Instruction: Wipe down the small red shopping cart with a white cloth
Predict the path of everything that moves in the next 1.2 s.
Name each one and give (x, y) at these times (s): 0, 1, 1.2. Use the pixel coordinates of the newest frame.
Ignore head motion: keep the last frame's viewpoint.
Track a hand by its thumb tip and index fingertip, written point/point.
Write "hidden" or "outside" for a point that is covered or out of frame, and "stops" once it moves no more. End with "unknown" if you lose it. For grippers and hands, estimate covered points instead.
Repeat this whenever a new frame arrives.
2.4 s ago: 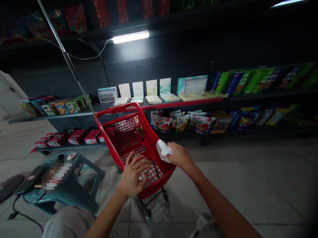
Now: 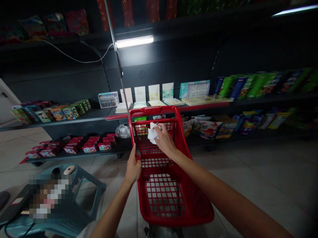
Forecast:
small red shopping cart: (164, 169) (159, 163) (158, 163)

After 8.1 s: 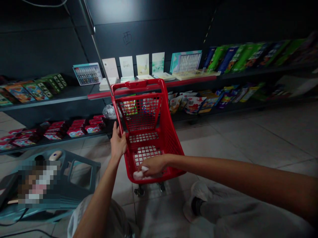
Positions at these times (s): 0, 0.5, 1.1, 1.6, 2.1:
white cloth: (141, 173) (168, 148) (161, 131) (159, 153) (166, 131)
left hand: (124, 132)/(116, 122) (126, 133)/(116, 118) (122, 127)/(119, 119) (173, 173)/(167, 171) (172, 173)/(166, 172)
right hand: (146, 175)/(144, 177) (166, 145)/(165, 146) (161, 127)/(161, 127) (167, 157)/(167, 156) (168, 130)/(164, 128)

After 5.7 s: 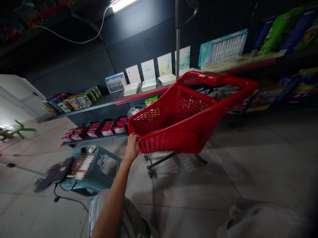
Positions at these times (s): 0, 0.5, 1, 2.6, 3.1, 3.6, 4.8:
white cloth: hidden hidden hidden hidden (180, 145) (153, 155) hidden
left hand: (138, 140)/(141, 139) (139, 140)/(141, 140) (140, 141)/(141, 144) (141, 143)/(144, 144) (142, 142)/(144, 144) (142, 143)/(145, 144) (150, 146)/(148, 136)

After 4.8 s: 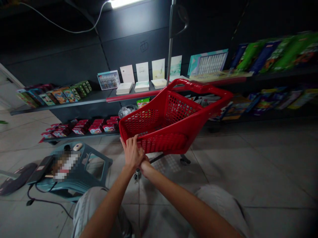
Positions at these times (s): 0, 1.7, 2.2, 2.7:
small red shopping cart: (169, 122) (162, 124) (161, 131) (163, 127)
white cloth: hidden hidden (204, 125) (185, 128)
left hand: (139, 146)/(139, 136) (128, 140)/(128, 144) (119, 137)/(118, 133) (170, 156)/(170, 138)

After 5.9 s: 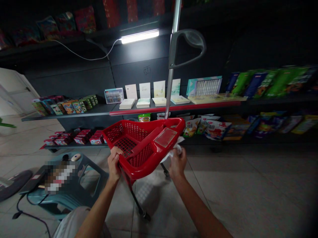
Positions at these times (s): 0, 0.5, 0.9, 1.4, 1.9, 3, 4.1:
small red shopping cart: (143, 147) (141, 146) (140, 145) (142, 147) (145, 148) (137, 151) (133, 151)
white cloth: (175, 148) (165, 128) (162, 130) (162, 132) (178, 131) (211, 120) (149, 165)
left hand: (117, 155)/(121, 158) (127, 143)/(129, 146) (145, 153)/(139, 151) (138, 153)/(139, 153) (134, 155)/(134, 156) (140, 160)/(139, 150) (98, 153)/(110, 144)
right hand: (174, 148)/(175, 146) (165, 138)/(162, 137) (158, 137)/(156, 128) (158, 137)/(158, 130) (176, 134)/(176, 127) (213, 123)/(217, 112) (150, 171)/(149, 167)

